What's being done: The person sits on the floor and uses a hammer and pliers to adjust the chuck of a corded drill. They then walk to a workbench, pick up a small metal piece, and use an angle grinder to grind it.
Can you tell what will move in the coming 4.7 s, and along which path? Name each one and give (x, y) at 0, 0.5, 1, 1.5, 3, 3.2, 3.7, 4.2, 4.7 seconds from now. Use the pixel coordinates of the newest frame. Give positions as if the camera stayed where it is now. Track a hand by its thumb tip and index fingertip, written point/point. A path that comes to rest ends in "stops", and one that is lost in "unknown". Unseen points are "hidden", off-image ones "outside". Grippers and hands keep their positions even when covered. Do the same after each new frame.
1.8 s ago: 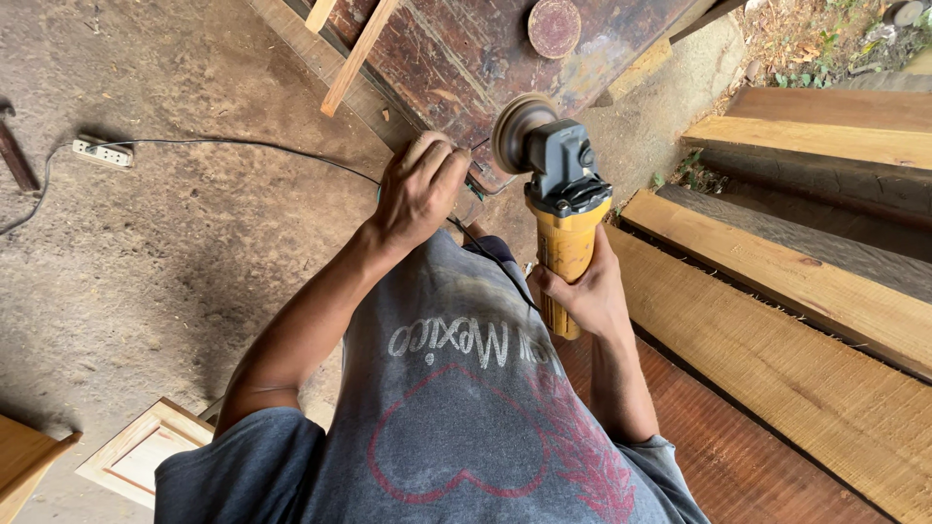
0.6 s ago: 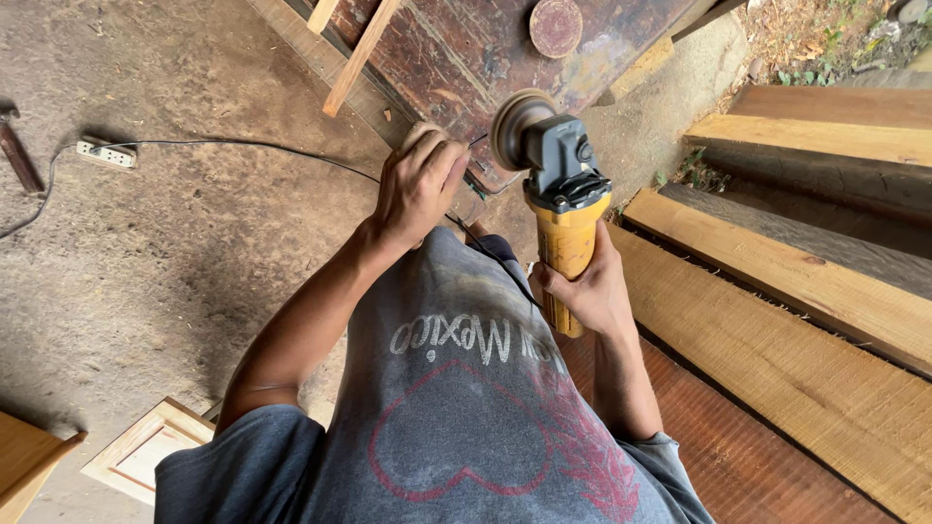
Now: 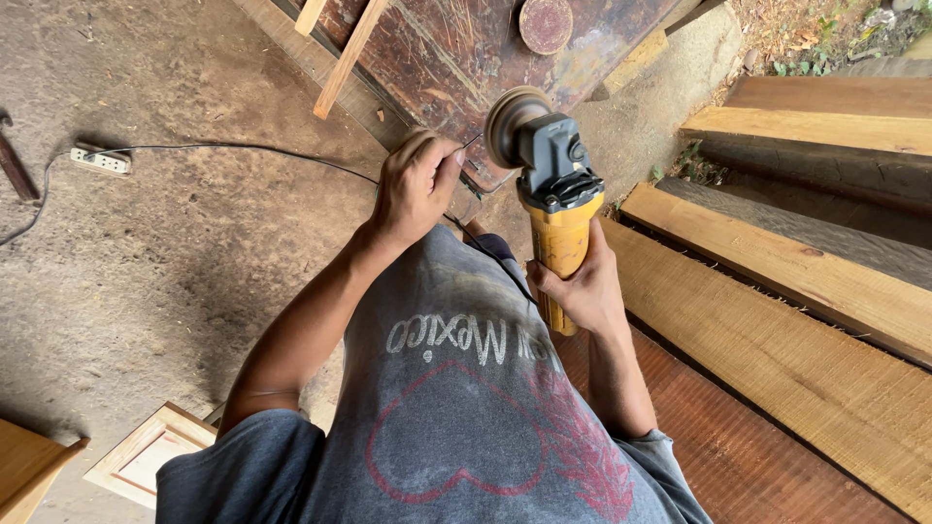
yellow angle grinder: (561, 215) (567, 219) (570, 216) (567, 216) (572, 208) (572, 209) (560, 208) (586, 223) (582, 224)
pale worn sanding disc: (515, 127) (525, 129) (526, 126) (522, 124) (528, 116) (527, 117) (516, 113) (542, 121) (535, 124)
right hand: (534, 269)/(559, 221) (537, 269)/(561, 220) (535, 266)/(561, 217) (535, 267)/(561, 215) (539, 258)/(564, 212) (539, 263)/(565, 211) (535, 261)/(562, 210) (548, 278)/(578, 223) (544, 278)/(570, 222)

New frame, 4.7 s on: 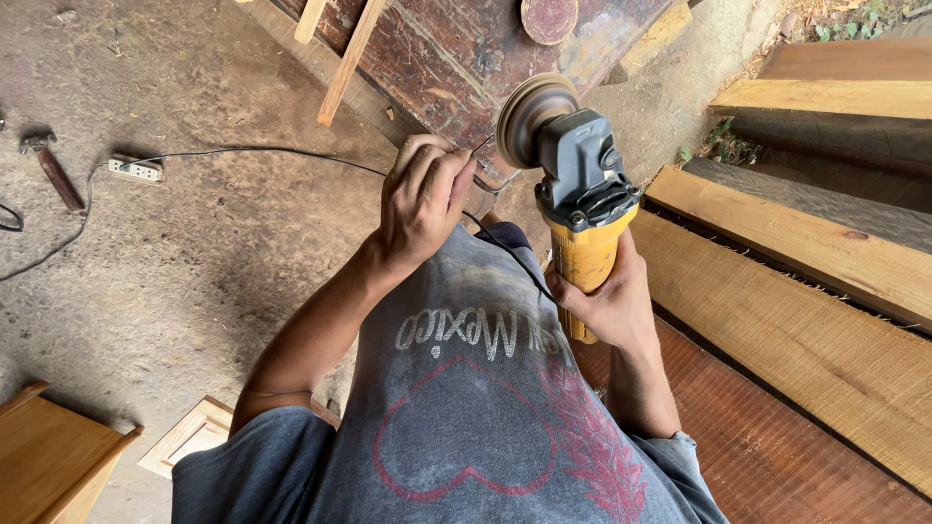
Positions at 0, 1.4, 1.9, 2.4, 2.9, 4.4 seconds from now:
yellow angle grinder: (587, 223) (571, 220) (588, 216) (637, 176) (667, 132) (488, 96)
pale worn sanding disc: (534, 121) (520, 124) (540, 119) (612, 78) (673, 41) outside
left hand: (473, 159)/(466, 153) (469, 153)/(458, 168) (478, 152)/(471, 167) (449, 73)/(438, 77) (489, 105)/(480, 76) (502, 107)/(517, 49)
right hand: (548, 280)/(576, 221) (544, 278)/(574, 213) (558, 273)/(586, 211) (599, 217)/(622, 178) (635, 154)/(639, 140) (506, 136)/(481, 120)

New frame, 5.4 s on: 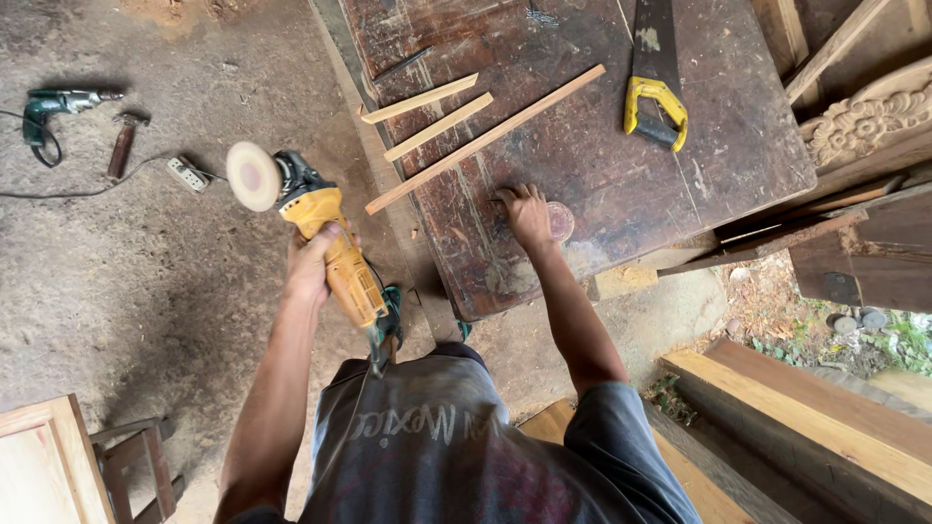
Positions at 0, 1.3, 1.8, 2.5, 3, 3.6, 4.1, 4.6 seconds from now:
yellow angle grinder: (326, 240) (357, 236) (361, 236) (374, 241) (385, 241) (384, 245) (398, 241) (448, 248)
pale worn sanding disc: (252, 176) (353, 174) (387, 190) (399, 202) (417, 232) (422, 218) (446, 219) (505, 232)
left hand: (337, 227)/(333, 213) (366, 208)/(325, 160) (381, 222)/(343, 163) (402, 231)/(369, 158) (412, 236)/(382, 176) (423, 233)/(415, 170) (430, 231)/(430, 172) (472, 246)/(468, 189)
right hand: (501, 200)/(497, 189) (431, 275)/(470, 233) (384, 252)/(436, 200) (377, 247)/(462, 187) (369, 244)/(447, 193) (342, 234)/(388, 190) (370, 278)/(392, 217) (493, 249)/(498, 210)

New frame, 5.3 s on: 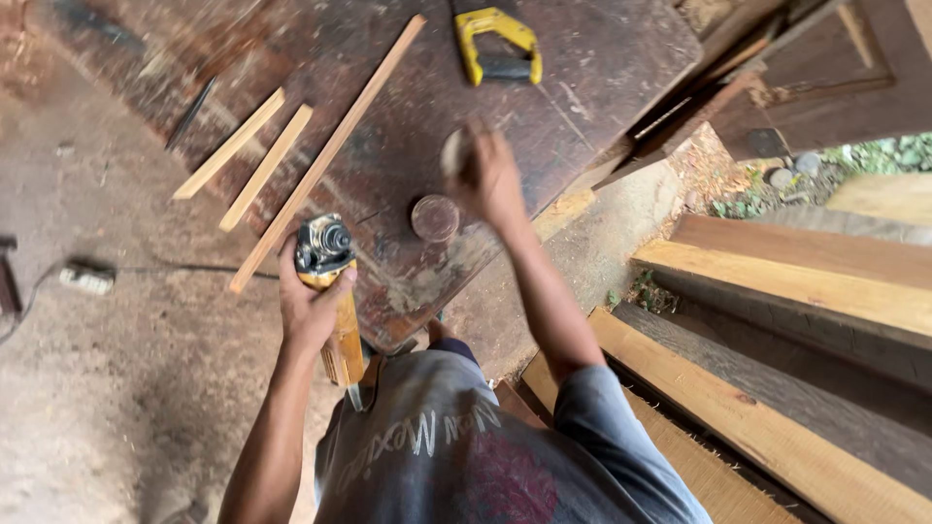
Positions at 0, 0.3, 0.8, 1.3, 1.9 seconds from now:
yellow angle grinder: (332, 291) (299, 314) (296, 326) (250, 356) (230, 374)
pale worn sanding disc: (457, 154) (479, 148) stops
reddish sanding disc: (434, 218) (431, 216) (282, 316) (239, 366) (191, 409)
left hand: (351, 271)/(305, 230) (316, 287)/(260, 253) (321, 309)/(245, 276) (282, 342)/(195, 312) (268, 360)/(180, 333)
right hand: (455, 170)/(468, 114) (435, 223)/(443, 179) (316, 329)/(336, 286) (295, 348)/(291, 323) (269, 377)/(254, 359)

